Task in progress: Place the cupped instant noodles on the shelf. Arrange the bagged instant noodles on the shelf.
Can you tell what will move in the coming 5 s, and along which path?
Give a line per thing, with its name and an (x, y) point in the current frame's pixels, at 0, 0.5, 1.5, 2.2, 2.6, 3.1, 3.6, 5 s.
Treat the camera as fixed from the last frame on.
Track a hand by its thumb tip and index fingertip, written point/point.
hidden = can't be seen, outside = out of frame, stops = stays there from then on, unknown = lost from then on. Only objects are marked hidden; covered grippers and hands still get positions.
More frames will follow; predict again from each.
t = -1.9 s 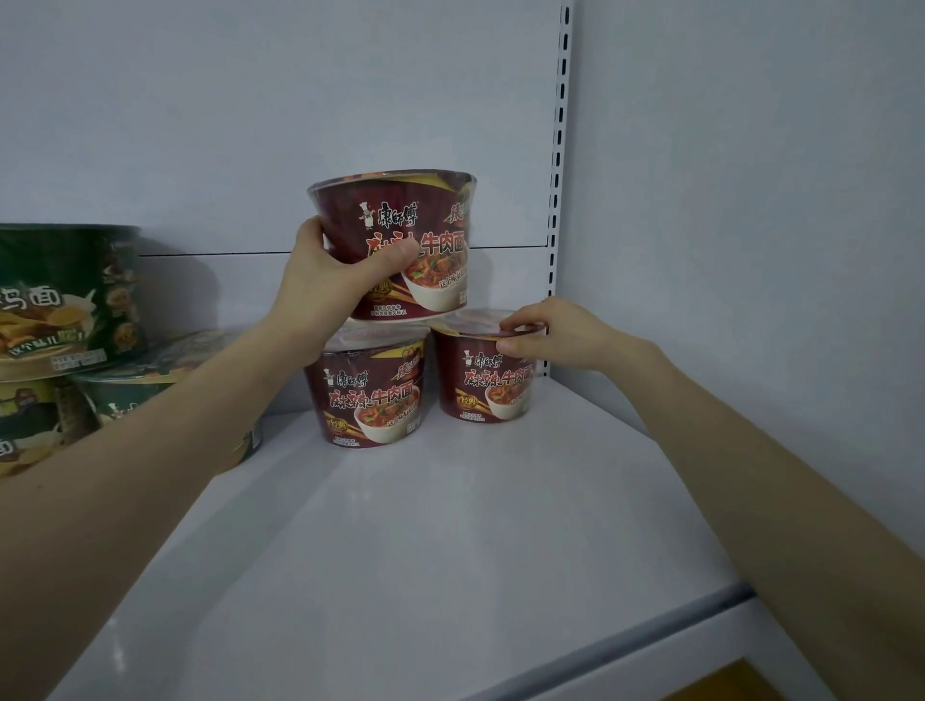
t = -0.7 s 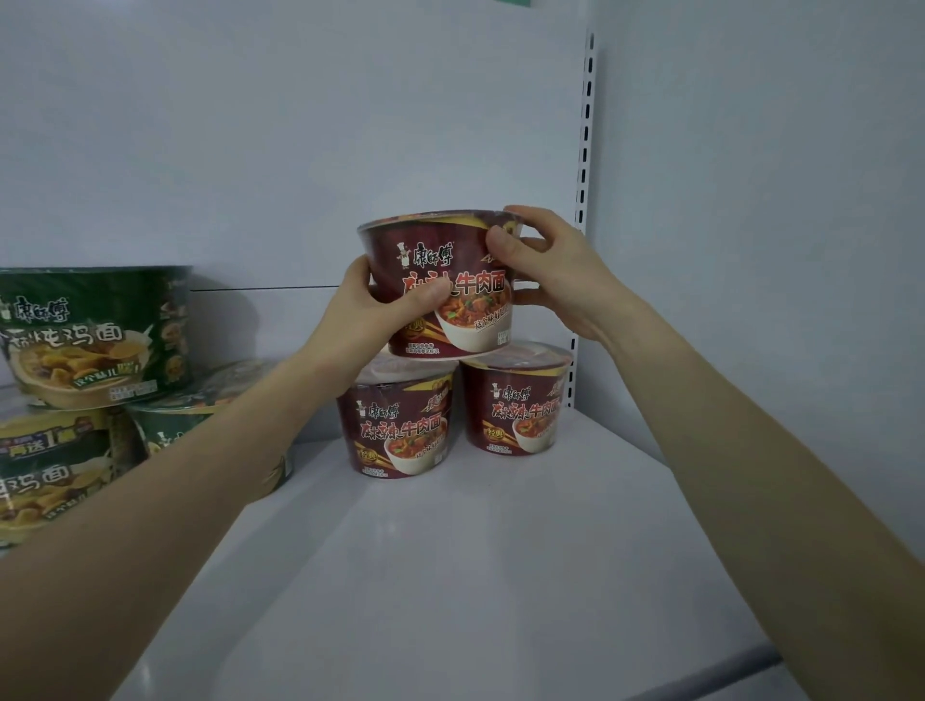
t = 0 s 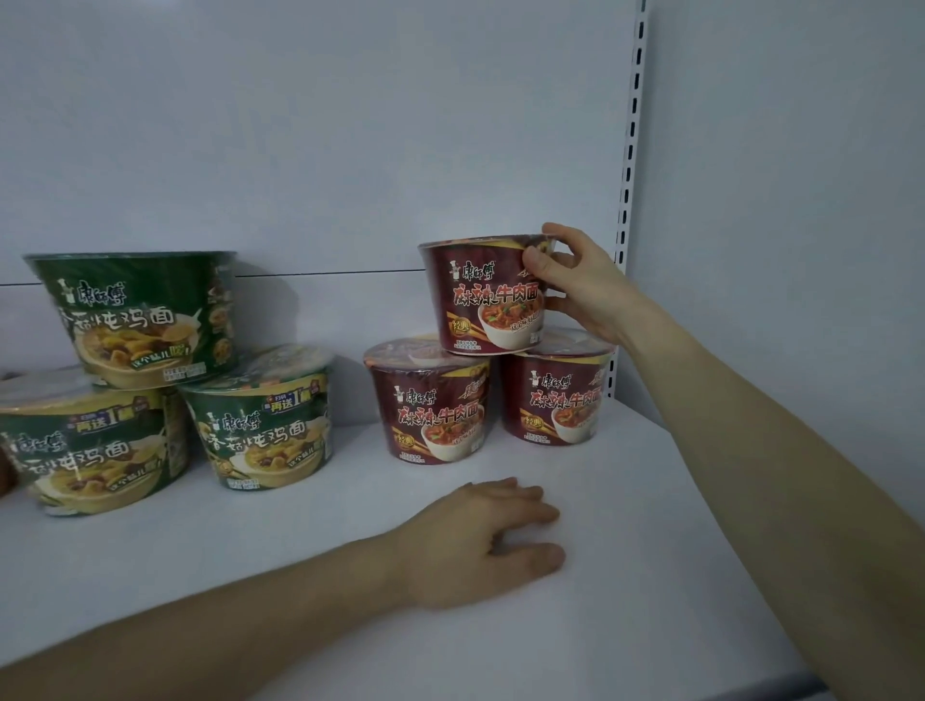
left hand: (564, 540)/(574, 483) (562, 546)/(572, 490) outside/(418, 610) unknown
right hand: (521, 256)/(534, 232) (522, 257)/(536, 234) (409, 326)/(414, 312) unknown

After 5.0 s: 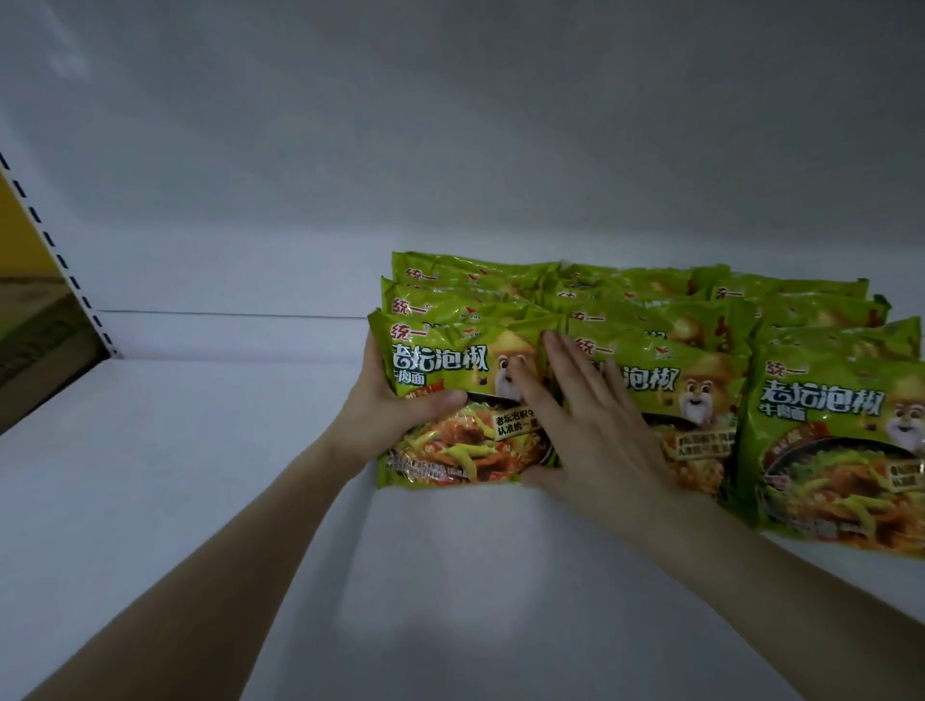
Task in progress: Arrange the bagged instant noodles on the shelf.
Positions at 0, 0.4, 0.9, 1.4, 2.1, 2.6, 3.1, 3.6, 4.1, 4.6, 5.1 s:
green instant noodle bag: (844, 448) (844, 448) (844, 448) (844, 448) (898, 458) (878, 425) (843, 416) (846, 420) (837, 418) (869, 421) (856, 413)
left hand: (467, 407)/(425, 330) (477, 400)/(412, 319) (380, 238)/(396, 238) (361, 279)/(329, 254) (671, 495)/(704, 408) (808, 488)/(790, 400) (798, 469)/(789, 400) (820, 477)/(804, 398) (814, 474)/(805, 401) (832, 483)/(815, 406) (691, 474)/(684, 407)
right hand: (525, 502)/(523, 360) (512, 474)/(535, 355) (480, 476)/(486, 354) (499, 460)/(509, 350) (799, 516)/(827, 429) (815, 475)/(810, 399) (834, 347)/(908, 305) (864, 273)/(893, 246) (800, 284)/(802, 259) (883, 275)/(873, 246) (781, 502)/(779, 408)

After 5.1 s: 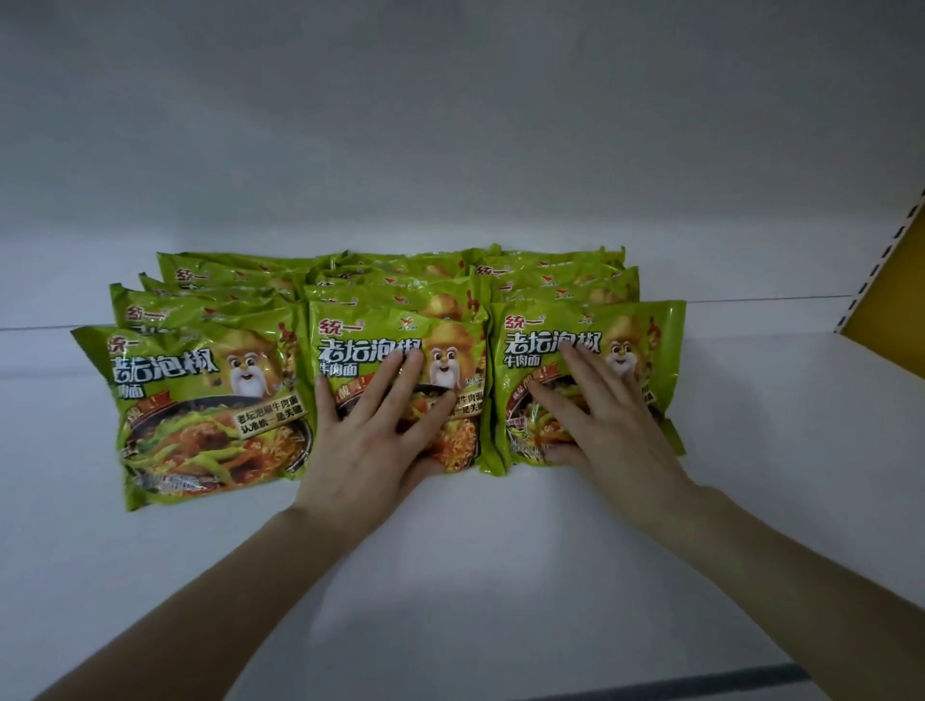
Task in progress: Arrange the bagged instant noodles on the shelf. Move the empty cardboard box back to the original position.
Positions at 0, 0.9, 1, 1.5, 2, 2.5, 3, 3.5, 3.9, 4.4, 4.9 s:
left hand: (441, 454)/(444, 388) (454, 453)/(437, 358) (444, 452)/(427, 364) (362, 471)/(398, 429) (377, 461)/(393, 427) (347, 472)/(326, 419) (352, 448)/(278, 358) (321, 496)/(316, 461) outside unknown
right hand: (550, 471)/(533, 382) (476, 375)/(441, 316) (474, 407)/(448, 341) (583, 463)/(560, 389) (584, 463)/(559, 391) (532, 475)/(508, 429) (478, 479)/(485, 377) (468, 446)/(482, 393) (659, 539)/(657, 585) unknown

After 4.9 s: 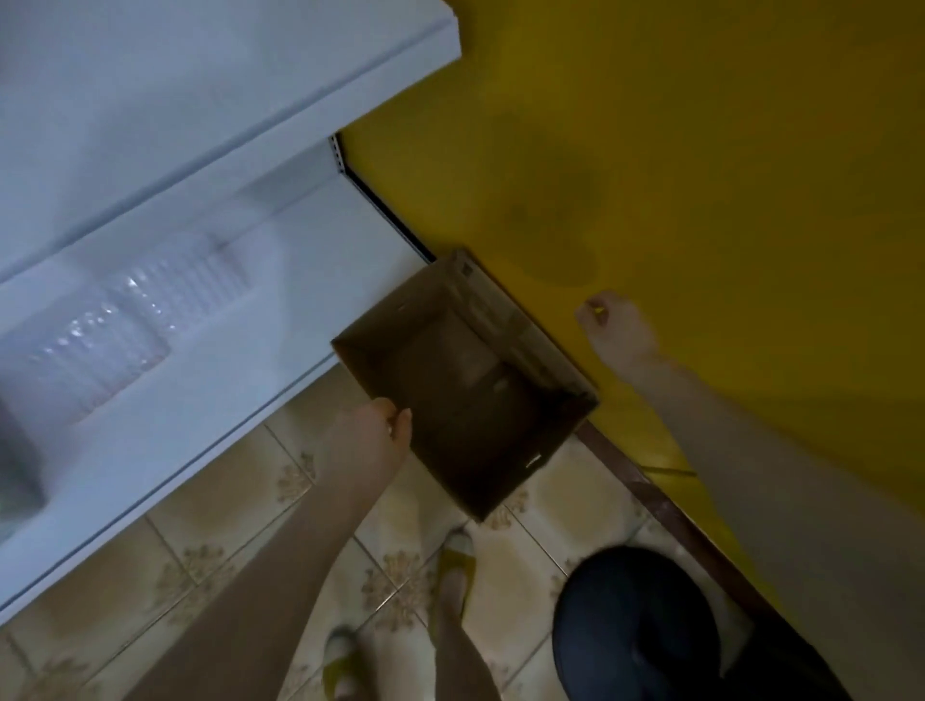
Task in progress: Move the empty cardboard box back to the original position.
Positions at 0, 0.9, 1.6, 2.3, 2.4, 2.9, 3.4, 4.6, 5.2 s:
empty brown cardboard box: (465, 382) (453, 378) (449, 411) (350, 605) outside outside hidden hidden hidden
left hand: (400, 399)/(394, 433) (415, 433)/(387, 410) (380, 475)/(356, 441) outside outside unknown
right hand: (580, 303)/(584, 303) (535, 340)/(548, 327) (567, 347)/(570, 341) (564, 454)/(561, 423) (530, 521)/(525, 475) outside unknown

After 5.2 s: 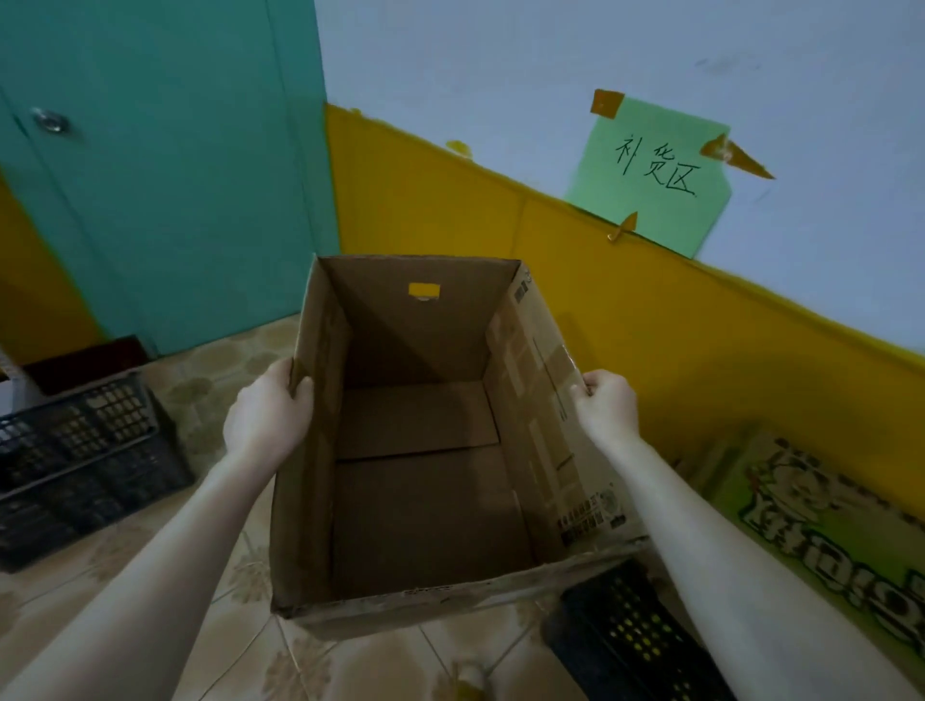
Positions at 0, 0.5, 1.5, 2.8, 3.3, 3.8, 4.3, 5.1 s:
empty brown cardboard box: (441, 445) (473, 340) (535, 404) (549, 446) (550, 452) (555, 451) (556, 444) (560, 437)
left hand: (304, 372)/(297, 359) (384, 308)/(372, 296) (475, 386)/(469, 384) (497, 466)/(495, 462) (507, 487)/(505, 485) (510, 486)/(507, 484) (513, 462)/(510, 468) (494, 430)/(494, 401)
right hand: (577, 380)/(576, 379) (561, 303)/(566, 301) (613, 383)/(614, 386) (611, 421)/(613, 419) (611, 422)/(607, 420) (605, 430)/(614, 419) (581, 466)/(597, 472) (556, 526)/(549, 519)

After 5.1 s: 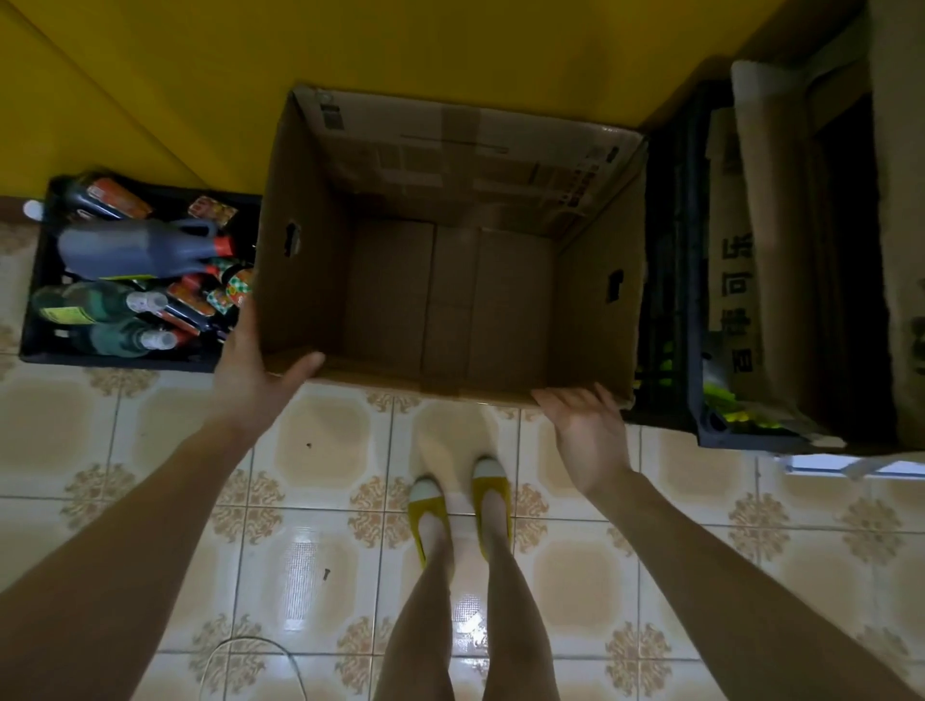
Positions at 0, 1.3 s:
left hand: (323, 354)/(258, 287) (338, 376)/(285, 313)
right hand: (567, 424)/(538, 406) (600, 441)/(568, 392)

